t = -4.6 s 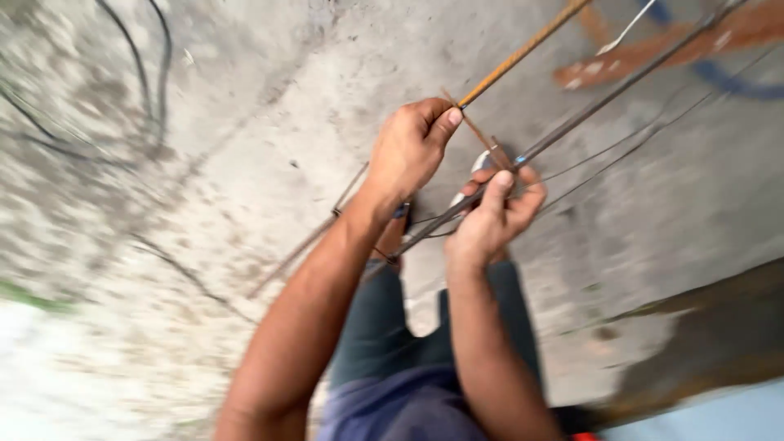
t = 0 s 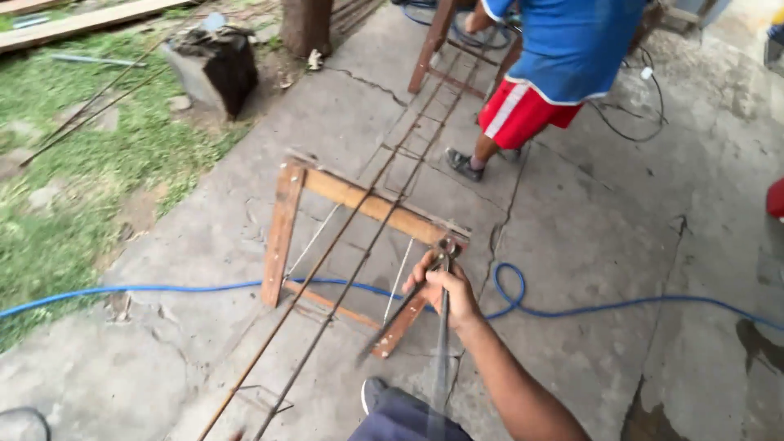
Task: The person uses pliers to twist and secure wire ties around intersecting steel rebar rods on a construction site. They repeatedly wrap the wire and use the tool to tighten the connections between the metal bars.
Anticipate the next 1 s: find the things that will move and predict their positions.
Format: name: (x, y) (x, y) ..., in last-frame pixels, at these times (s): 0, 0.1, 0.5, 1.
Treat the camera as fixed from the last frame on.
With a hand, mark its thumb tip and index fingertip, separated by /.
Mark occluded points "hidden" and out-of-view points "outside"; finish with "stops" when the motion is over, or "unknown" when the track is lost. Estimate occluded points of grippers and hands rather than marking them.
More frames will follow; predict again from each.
long steel pliers: (434, 300) (415, 336) (388, 389) (400, 330)
right hand: (426, 273)/(424, 263) (413, 305)/(397, 301) (381, 340)/(378, 329) (381, 332)/(383, 304)

